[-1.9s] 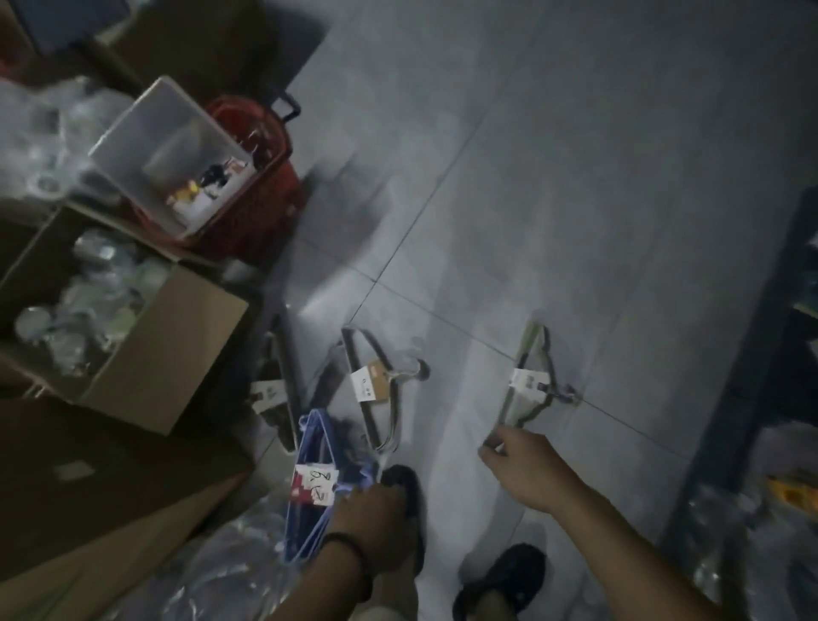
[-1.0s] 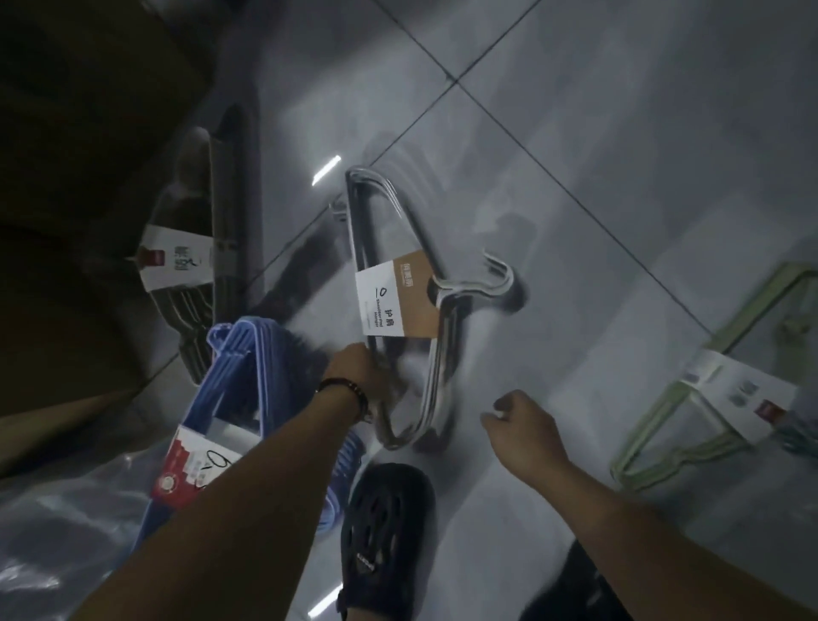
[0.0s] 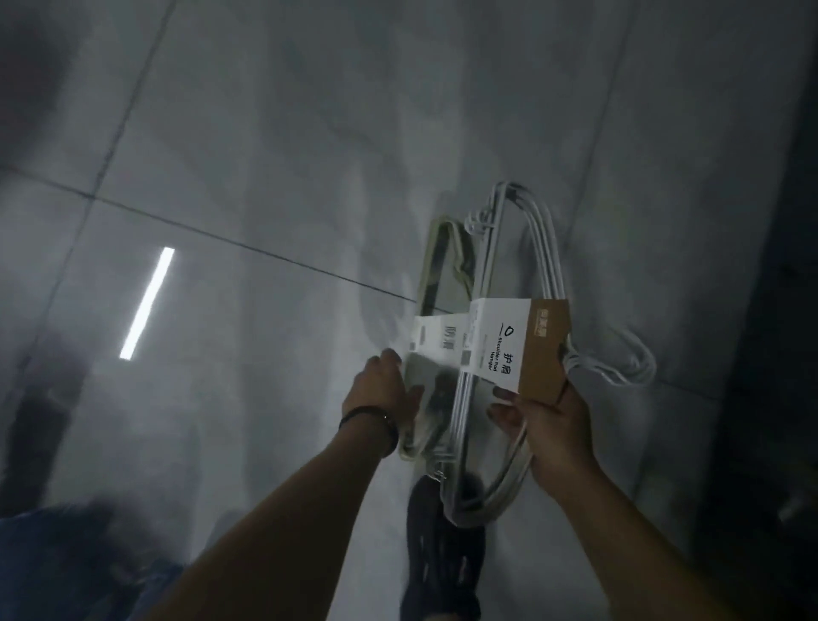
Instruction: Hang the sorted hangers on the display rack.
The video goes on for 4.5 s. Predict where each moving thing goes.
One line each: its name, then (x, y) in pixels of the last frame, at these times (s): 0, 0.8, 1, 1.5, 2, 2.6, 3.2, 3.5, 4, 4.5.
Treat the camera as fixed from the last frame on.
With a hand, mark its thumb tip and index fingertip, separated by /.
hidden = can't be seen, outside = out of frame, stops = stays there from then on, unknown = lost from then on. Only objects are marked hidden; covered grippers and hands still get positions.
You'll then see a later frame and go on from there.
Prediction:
white hanger bundle with brown and white label: (514, 348) (613, 446) (747, 482) hidden hidden hidden hidden hidden hidden hidden
olive green hanger bundle: (441, 339) (450, 355) (517, 364) hidden hidden hidden hidden hidden hidden hidden
left hand: (419, 385)/(399, 365) (428, 426)/(455, 379) (540, 406)/(533, 350) unknown
right hand: (510, 400)/(517, 365) (586, 508)/(602, 467) (713, 552)/(717, 501) unknown

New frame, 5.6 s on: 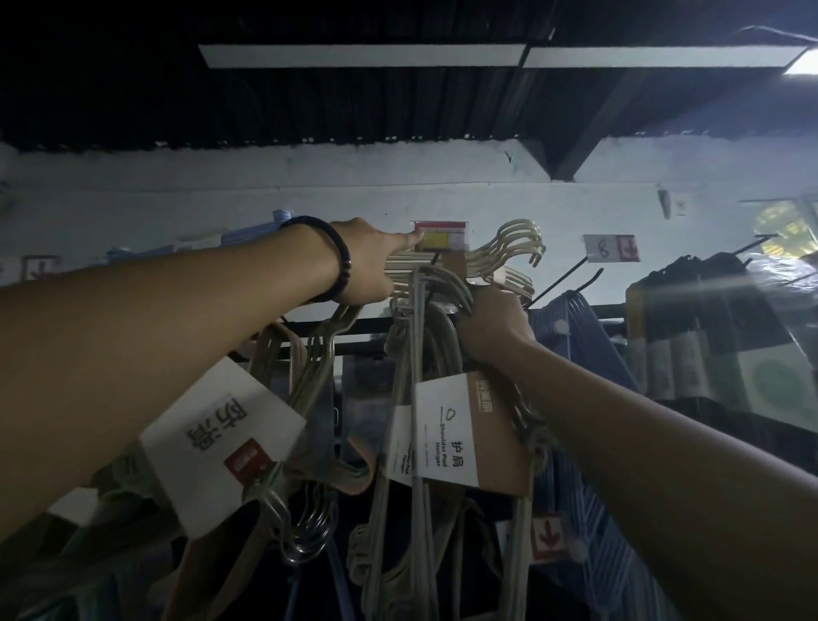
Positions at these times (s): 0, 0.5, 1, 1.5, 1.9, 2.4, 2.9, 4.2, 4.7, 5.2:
white hanger bundle with brown and white label: (468, 433) (442, 408) (432, 450) (433, 468) stops
olive green hanger bundle: (222, 444) (249, 454) (269, 479) (364, 519) outside hidden outside outside outside outside
left hand: (386, 270)/(424, 221) (392, 270)/(427, 222) (395, 278)/(423, 225) (411, 280)/(396, 232) (419, 394)/(421, 378) outside outside outside outside outside
right hand: (467, 315)/(467, 321) (442, 296)/(443, 289) (455, 346)/(461, 337) (384, 385)/(401, 386) (438, 594)/(466, 588) outside outside outside outside outside/(805, 551)

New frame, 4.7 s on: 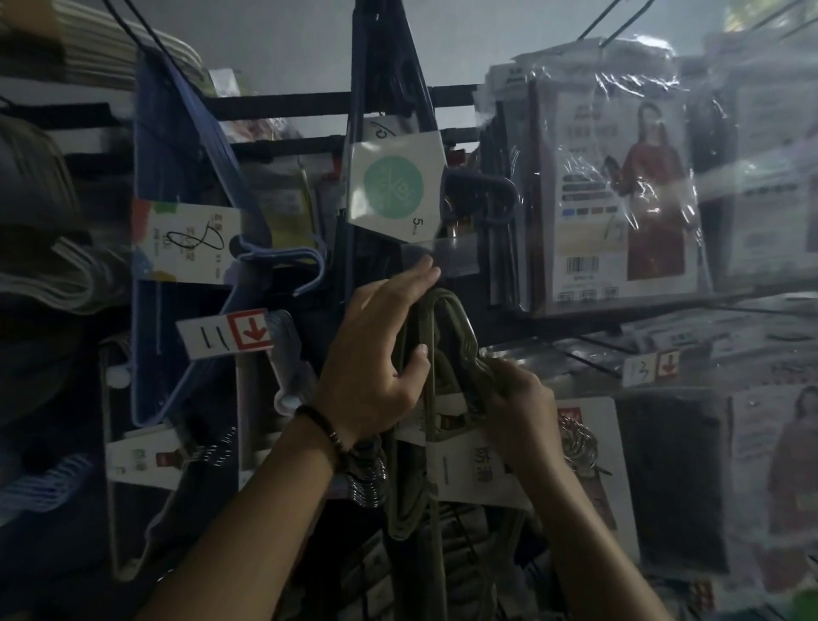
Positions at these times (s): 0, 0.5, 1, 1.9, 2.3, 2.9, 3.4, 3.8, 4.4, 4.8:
olive green hanger bundle: (473, 464) (436, 427) (427, 432) hidden hidden hidden hidden hidden hidden hidden
clear price tag holder: (441, 257) (439, 258) (438, 293) hidden hidden hidden hidden hidden hidden hidden
left hand: (420, 351)/(431, 272) (413, 362)/(435, 291) (290, 541)/(305, 497) unknown
right hand: (476, 368)/(476, 372) (448, 369)/(447, 360) (373, 508)/(373, 494) unknown

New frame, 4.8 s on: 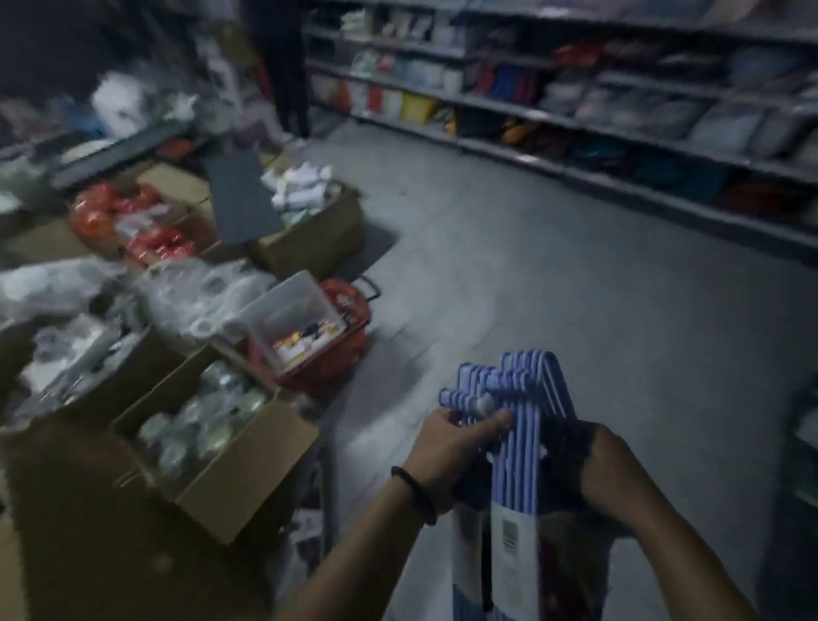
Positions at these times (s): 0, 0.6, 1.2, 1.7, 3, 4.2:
blue hanger bundle with red and white label: (543, 544) outside hidden hidden hidden hidden
blue hanger bundle with red and white label: (473, 544) outside hidden hidden hidden hidden

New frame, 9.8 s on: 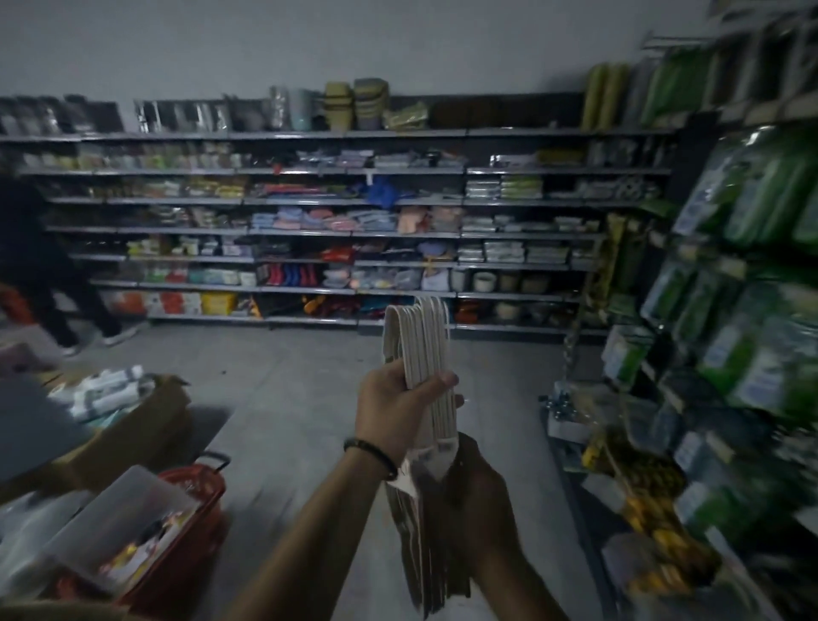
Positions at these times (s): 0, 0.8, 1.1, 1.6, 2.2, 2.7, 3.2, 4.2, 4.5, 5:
beige hanger bundle with pen-marked label: (419, 461) (679, 476) outside outside hidden hidden outside outside hidden hidden
beige hanger bundle with white label: (438, 461) (766, 501) outside outside hidden hidden hidden hidden hidden hidden
left hand: (448, 379)/(440, 368) outside/(790, 359) outside outside unknown
right hand: (412, 451)/(425, 436) (762, 366)/(747, 376) outside outside unknown

